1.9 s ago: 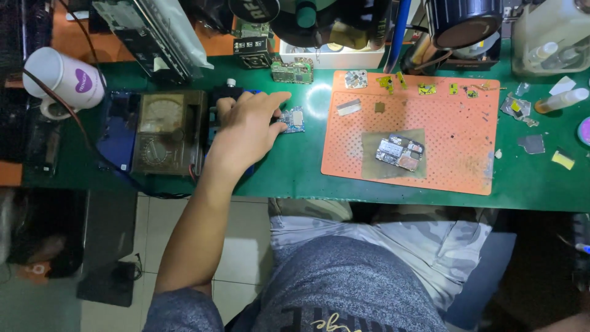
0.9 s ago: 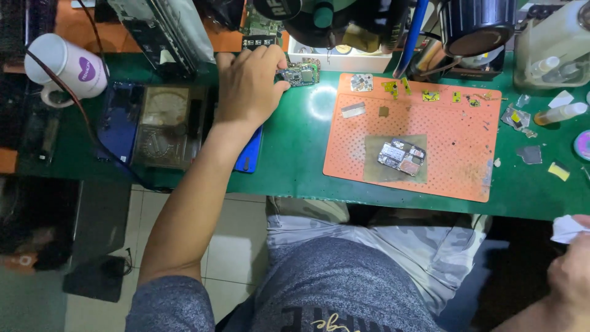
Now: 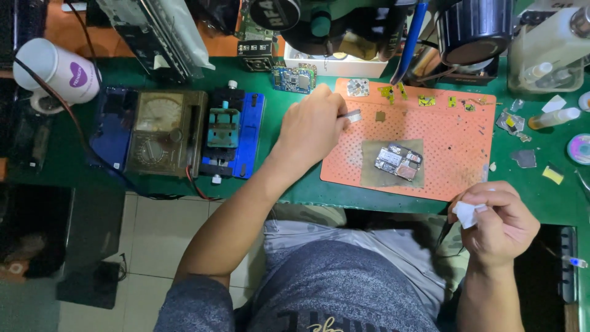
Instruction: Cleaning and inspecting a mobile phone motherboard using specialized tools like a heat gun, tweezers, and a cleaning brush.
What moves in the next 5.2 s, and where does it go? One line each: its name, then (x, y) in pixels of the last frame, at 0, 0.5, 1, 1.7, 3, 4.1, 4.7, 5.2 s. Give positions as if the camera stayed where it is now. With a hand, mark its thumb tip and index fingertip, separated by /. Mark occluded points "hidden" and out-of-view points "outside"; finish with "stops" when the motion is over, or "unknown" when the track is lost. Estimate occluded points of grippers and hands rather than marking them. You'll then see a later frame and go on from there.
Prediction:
small metal shield strip: (350, 116) (338, 112) (403, 184) (333, 100) (348, 104) stops
crumpled white tissue: (467, 213) (472, 219) (473, 213) (473, 205) (474, 205) (440, 188) (448, 191) (464, 196)
teal plastic fixture: (223, 128) (223, 128) (223, 128) (223, 128) (200, 116) (162, 118) stops
phone motherboard: (399, 161) (399, 161) (399, 161) (399, 161) (399, 161) (406, 166) (415, 163) (432, 166)
blue PCB holder vise: (231, 134) (231, 134) (231, 134) (231, 134) (231, 134) (249, 126) (267, 136) (256, 139)
left hand: (347, 117)/(340, 117) (334, 112)/(333, 114) (403, 173)/(409, 172) (324, 92)/(329, 100) (222, 126)/(182, 106) (269, 127)/(218, 80) (286, 136)/(227, 88) (372, 144)/(370, 151)
right hand: (477, 203)/(469, 199) (484, 207)/(471, 206) (420, 187)/(419, 180) (459, 182)/(456, 182) (460, 182)/(461, 183) (415, 188)/(431, 161) (423, 183)/(447, 159) (434, 189)/(462, 165)

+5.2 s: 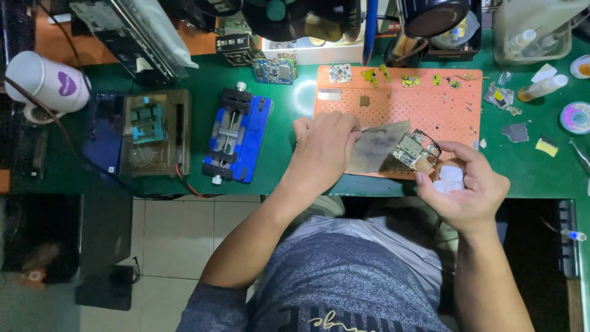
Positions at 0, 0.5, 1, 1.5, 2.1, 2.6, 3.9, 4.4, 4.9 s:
crumpled white tissue: (449, 179) (445, 180) (459, 185) (457, 192) (410, 189) hidden hidden hidden hidden
phone motherboard: (417, 151) (413, 154) (431, 154) (417, 162) (380, 137) (376, 145) (383, 142) (378, 141) (373, 141)
stained square cloth: (378, 148) (283, 133) stops
blue PCB holder vise: (237, 136) (240, 131) (222, 122) (380, 141) (390, 131) (388, 147) (387, 147) stops
left hand: (353, 133)/(351, 140) (256, 144)/(218, 109) (244, 155)/(182, 97) (351, 175)/(388, 100) (374, 180)/(387, 103) (376, 169)/(383, 97) (380, 164)/(393, 99) (376, 159)/(388, 100) (368, 193)/(383, 109)
right hand: (419, 173)/(444, 147) (416, 174)/(443, 148) (429, 175)/(458, 148) (423, 183)/(450, 152) (383, 177)/(417, 156) (441, 175)/(446, 138) (446, 176)/(448, 150) (449, 175)/(449, 154) (447, 170)/(444, 149)

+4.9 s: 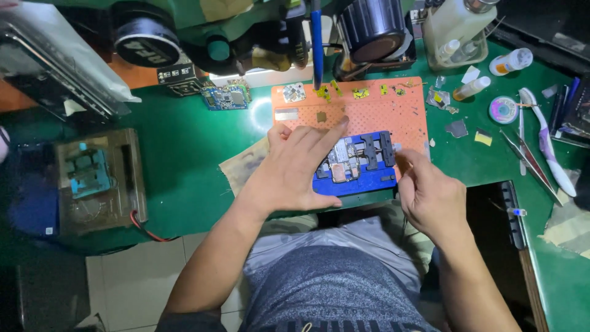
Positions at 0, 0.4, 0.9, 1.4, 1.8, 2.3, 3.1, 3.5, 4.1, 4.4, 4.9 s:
left hand: (343, 209)/(344, 127) (328, 195)/(341, 123) stops
right hand: (410, 173)/(405, 154) (409, 176)/(400, 155) (417, 167)/(394, 136) (414, 161)/(393, 133) (418, 163)/(400, 134) (414, 162)/(400, 133) (419, 156)/(406, 127) (418, 157)/(405, 128) (422, 152)/(408, 124) (420, 153)/(407, 125) (417, 156)/(401, 127)

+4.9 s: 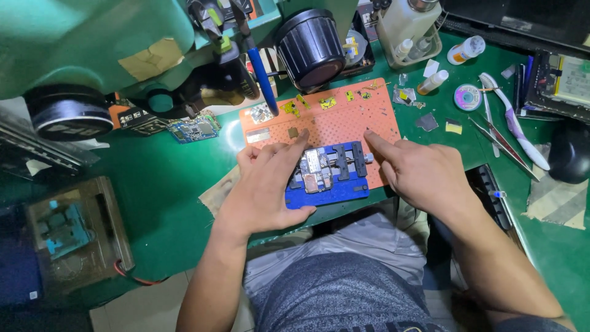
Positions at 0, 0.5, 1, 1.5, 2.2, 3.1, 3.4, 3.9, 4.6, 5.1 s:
left hand: (310, 209)/(307, 137) (310, 210)/(306, 136) (310, 209)/(306, 136) (310, 210)/(305, 136) (314, 212)/(306, 143) (312, 188)/(296, 127) (313, 191)/(294, 127) (313, 191)/(293, 126) (314, 189)/(295, 127) (313, 186)/(296, 128)
right hand: (391, 159)/(371, 132) (394, 151)/(380, 125) (387, 152)/(368, 127) (389, 155)/(367, 133) (399, 168)/(381, 142) (391, 183)/(377, 171) (393, 181)/(380, 173) (389, 173)/(379, 163) (385, 174)/(370, 158) (385, 174)/(371, 158)

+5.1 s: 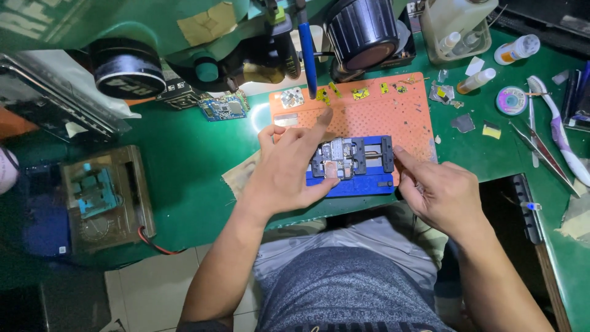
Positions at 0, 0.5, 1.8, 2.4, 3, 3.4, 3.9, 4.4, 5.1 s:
crumpled white tissue: hidden hidden hidden hidden hidden (436, 200) (376, 252) (397, 232) (406, 224)
phone motherboard: (336, 159) (336, 158) (334, 157) (335, 157) (336, 157) (337, 159) (329, 187) (341, 190) (346, 180)
blue PCB holder vise: (347, 166) (347, 166) (347, 166) (347, 166) (346, 166) (345, 168) (342, 189) (351, 180) (354, 171)
left hand: (336, 174)/(327, 113) (335, 177)/(326, 110) (336, 178)/(326, 111) (337, 177)/(323, 109) (335, 171)/(318, 107) (333, 197)/(310, 110) (333, 232)/(296, 166) (337, 240)/(307, 210) (336, 218)/(321, 200)
right hand: (410, 170)/(397, 152) (408, 172)/(398, 152) (407, 170)/(398, 154) (408, 169)/(398, 155) (410, 168)/(400, 157) (418, 182)/(414, 167) (351, 255)/(360, 212) (374, 240)/(381, 188) (379, 220)/(391, 195)

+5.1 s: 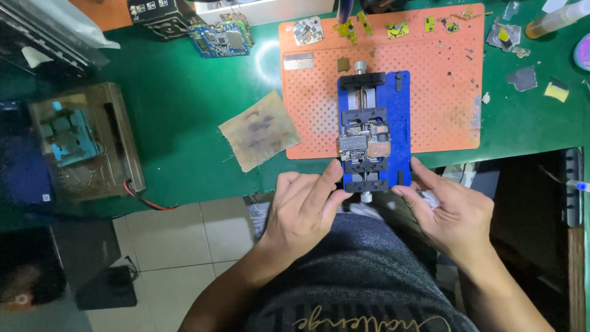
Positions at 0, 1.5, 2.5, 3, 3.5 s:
metal tweezers: hidden outside outside (584, 199) (568, 170)
left hand: (347, 186)/(334, 166) (270, 148)/(271, 146) unknown
right hand: (396, 191)/(415, 164) outside (463, 149)/(455, 128) (467, 154)/(437, 132) (458, 159)/(432, 140)

